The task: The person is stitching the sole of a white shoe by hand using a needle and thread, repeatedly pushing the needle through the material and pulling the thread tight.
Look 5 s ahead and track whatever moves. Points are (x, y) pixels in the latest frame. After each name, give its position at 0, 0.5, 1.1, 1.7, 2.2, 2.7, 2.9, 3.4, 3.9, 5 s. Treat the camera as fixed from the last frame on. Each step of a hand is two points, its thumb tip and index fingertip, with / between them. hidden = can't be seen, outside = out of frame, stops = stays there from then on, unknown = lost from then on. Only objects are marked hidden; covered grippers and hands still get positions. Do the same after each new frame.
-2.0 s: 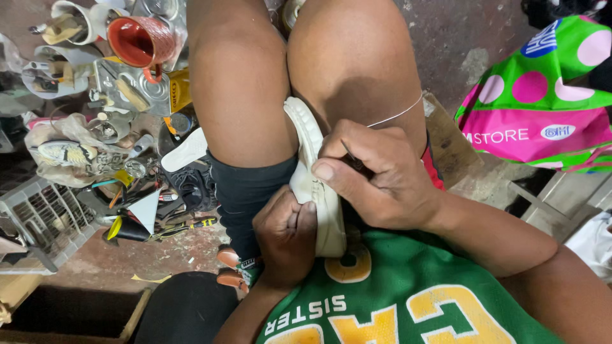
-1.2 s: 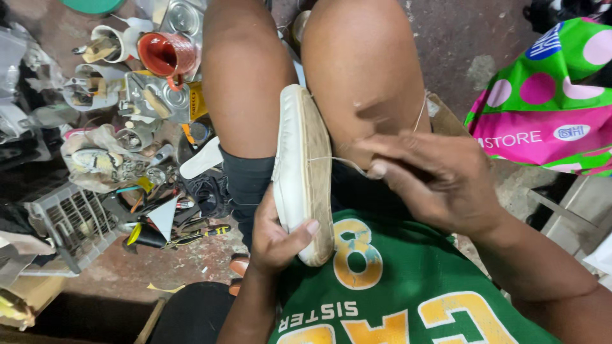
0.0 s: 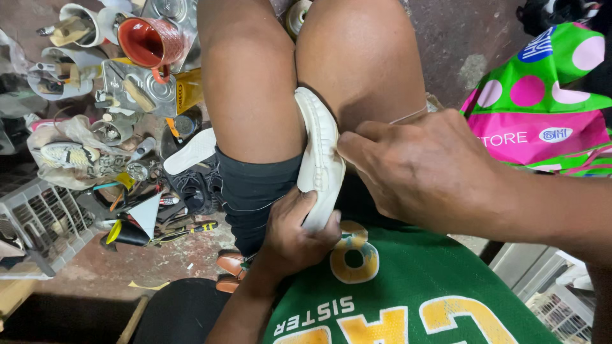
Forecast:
white loafer shoe: (321, 162) (319, 176) (332, 168) (324, 174) (323, 174) (323, 177) (323, 174) (327, 167) (332, 170) (335, 182)
stitching awl: (342, 153) (366, 162) (389, 154) (353, 163) (347, 163) (372, 160) (383, 158) (408, 155) (378, 189) (384, 180)
white thread: (407, 117) (255, 212) (272, 217) (395, 106) (400, 107) (418, 107) (424, 101) (363, 155) (351, 171) (389, 136)
left hand: (335, 213)/(323, 208) (172, 201)/(178, 201) (239, 227)/(246, 226) (312, 177)/(325, 169) (317, 178)/(326, 170) (310, 183)/(319, 172) (309, 184)/(316, 170) (349, 203)/(346, 196) (335, 179)/(331, 168) (379, 214)/(338, 124)
right hand: (368, 162)/(359, 149) (365, 166)/(348, 152) (384, 154)/(373, 144) (394, 166)/(351, 149) (368, 169)/(359, 155) (354, 171)/(398, 159) (355, 164)/(406, 148) (389, 161)/(420, 157) (352, 194)/(354, 154) (528, 91)/(527, 58)

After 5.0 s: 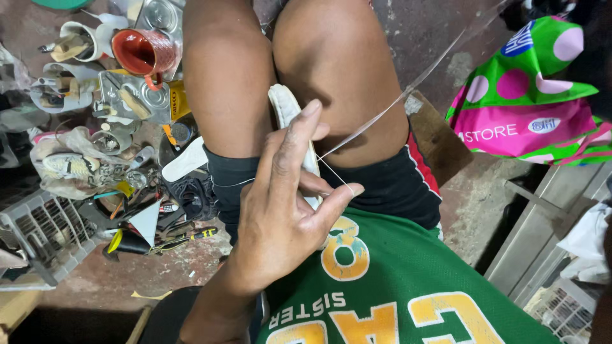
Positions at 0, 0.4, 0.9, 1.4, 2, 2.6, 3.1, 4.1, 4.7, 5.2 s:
white loafer shoe: (309, 164) (301, 155) (299, 162) (303, 157) (295, 156) (299, 163) (296, 166) (280, 166) (285, 169) (296, 158)
stitching awl: (361, 164) (362, 159) (342, 148) (356, 148) (344, 147) (340, 148) (390, 114) (363, 128) (330, 155) (326, 142)
white thread: (368, 124) (334, 146) (332, 144) (341, 143) (332, 125) (326, 145) (339, 136) (320, 119) (361, 89) (361, 89)
left hand: (356, 196)/(306, 106) (301, 188)/(284, 146) (243, 208)/(239, 243) (284, 191)/(262, 223) (238, 209)/(212, 193) (283, 191)/(287, 201) (292, 195)/(291, 188) (289, 219)/(282, 174) (295, 220)/(294, 181) (313, 207)/(303, 184)
right hand: (501, 73)/(495, 40) (376, 159)/(356, 123) (301, 183)/(308, 112) (316, 175)/(329, 110) (309, 173)/(322, 91) (313, 186)/(317, 124) (375, 116)/(381, 135) (358, 133)/(340, 113) (336, 168)/(303, 139) (345, 152)/(318, 133)

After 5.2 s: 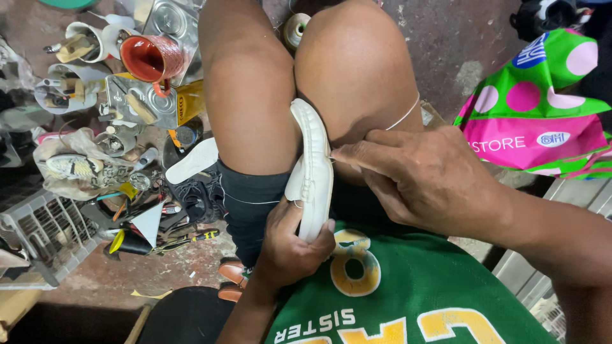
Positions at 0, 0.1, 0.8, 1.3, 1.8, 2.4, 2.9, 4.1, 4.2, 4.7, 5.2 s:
white loafer shoe: (314, 172) (313, 170) (326, 172) (322, 167) (324, 174) (329, 169) (325, 168) (324, 148) (327, 144) (315, 130) (345, 180)
stitching awl: (349, 161) (342, 159) (385, 151) (381, 146) (371, 164) (352, 161) (349, 160) (405, 171) (417, 181) (419, 164) (379, 171)
white thread: (404, 116) (404, 116) (257, 200) (243, 260) (404, 119) (248, 211) (403, 110) (394, 164) (384, 164) (398, 172) (388, 185)
left hand: (330, 223)/(320, 198) (330, 222)/(320, 198) (168, 213)/(161, 210) (258, 229)/(266, 225) (317, 186)/(330, 178) (319, 178)/(326, 175) (315, 182)/(323, 174) (364, 169)/(367, 161) (358, 167)/(358, 161) (361, 180)/(374, 152) (345, 177)/(356, 144)
right hand: (368, 172)/(341, 153) (358, 171)/(339, 152) (373, 155)/(363, 145) (374, 150)/(364, 144) (367, 167)/(345, 150) (381, 173)/(356, 155) (368, 170)/(369, 157) (382, 193)/(400, 167) (375, 203)/(398, 172) (384, 179)/(406, 164) (372, 180)/(375, 159)

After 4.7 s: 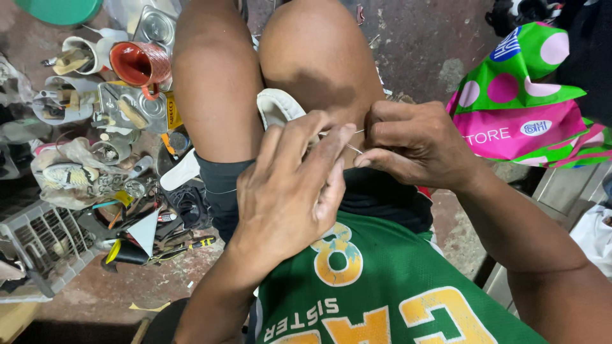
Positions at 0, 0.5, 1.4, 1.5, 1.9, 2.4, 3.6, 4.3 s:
white loafer shoe: (285, 117) (312, 160) (297, 162) (298, 164) (310, 158) (292, 163) (293, 167) (299, 176)
stitching awl: (390, 148) (351, 156) (353, 153) (353, 153) (354, 152) (340, 154) (325, 149) (334, 123)
white thread: (352, 143) (330, 152) (375, 99) (366, 107) (337, 117) (325, 151) (356, 98) (361, 89)
left hand: (333, 164)/(340, 134) (314, 158)/(319, 124) (342, 192)/(298, 97) (342, 192)/(298, 97) (303, 183)/(286, 131) (264, 204)/(256, 238) (273, 202)/(267, 228) (297, 203)/(308, 198)
right hand: (358, 164)/(378, 150) (346, 166)/(347, 145) (459, 23)/outside (446, 33)/(455, 2) (372, 156)/(351, 129) (302, 179)/(309, 114) (306, 185)/(315, 143) (311, 133)/(323, 148)

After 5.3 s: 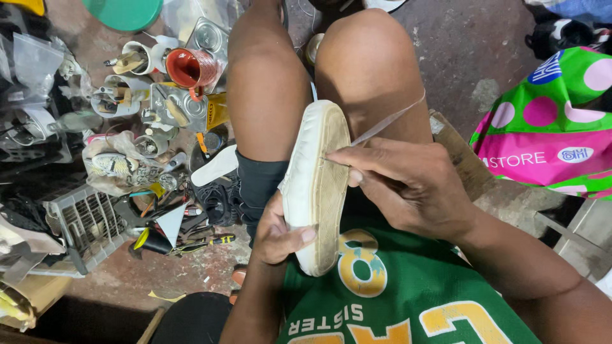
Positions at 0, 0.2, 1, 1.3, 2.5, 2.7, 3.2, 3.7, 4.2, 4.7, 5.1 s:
white loafer shoe: (317, 186) (317, 186) (328, 171) (330, 170) (350, 159) (353, 163) (359, 166) (349, 164) (342, 169) (337, 160) (333, 147)
stitching awl: (356, 167) (358, 167) (356, 152) (369, 152) (418, 151) (415, 163) (390, 158) (399, 144) (407, 132) (423, 142) (409, 168)
white thread: (387, 121) (417, 101) (417, 101) (417, 101) (430, 117) (414, 124) (264, 215) (417, 106) (383, 138) (388, 151) (388, 177)
left hand: (307, 233)/(314, 180) (307, 234)/(316, 181) (344, 223)/(332, 201) (348, 216)/(342, 193) (312, 187)/(321, 199) (343, 178)/(348, 187) (354, 177)/(355, 183) (345, 179)/(344, 188) (340, 185)/(343, 187) (368, 204)/(350, 178) (375, 178)/(378, 160)
right hand: (360, 177)/(339, 152) (361, 179)/(336, 148) (387, 167)/(362, 146) (351, 155)/(366, 146) (405, 154)/(391, 145) (409, 170)/(391, 154) (419, 170)/(404, 159) (407, 161)/(405, 150) (383, 142)/(438, 133) (409, 165)/(428, 152) (382, 188)/(390, 142)

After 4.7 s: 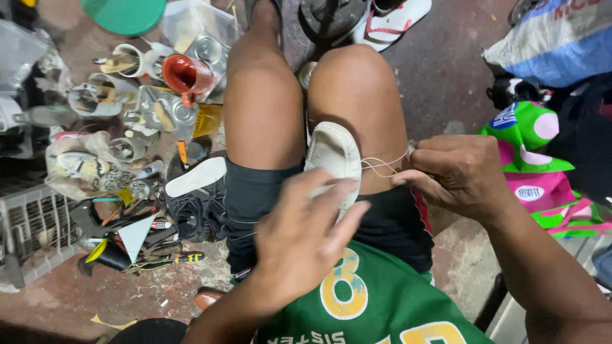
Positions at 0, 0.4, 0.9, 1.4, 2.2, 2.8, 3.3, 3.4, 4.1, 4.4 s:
white loafer shoe: (335, 170) (332, 158) (332, 177) (335, 168) (341, 184) (309, 191) (306, 191) (311, 198) (306, 188) (304, 196)
stitching awl: (406, 162) (396, 181) (437, 195) (481, 131) (394, 172) (343, 170) (338, 170) (344, 184) (335, 164) (363, 163)
white thread: (379, 165) (383, 180) (402, 208) (413, 156) (372, 169) (329, 163) (317, 168) (377, 167) (380, 140) (318, 170)
left hand: (360, 212)/(346, 186) (367, 187)/(371, 170) (369, 212)/(396, 156) (389, 220)/(383, 139) (329, 204)/(326, 157) (271, 222)/(268, 238) (267, 224)/(253, 208) (290, 210)/(285, 201) (279, 207)/(274, 229) (283, 229)/(283, 215)
right hand: (394, 181)/(411, 171) (372, 197)/(381, 157) (417, 203)/(419, 203) (475, 145)/(471, 126) (400, 167)/(384, 136) (308, 193)/(316, 136) (305, 193)/(313, 133) (309, 199)/(322, 126) (299, 188)/(317, 144) (334, 168)/(344, 162)

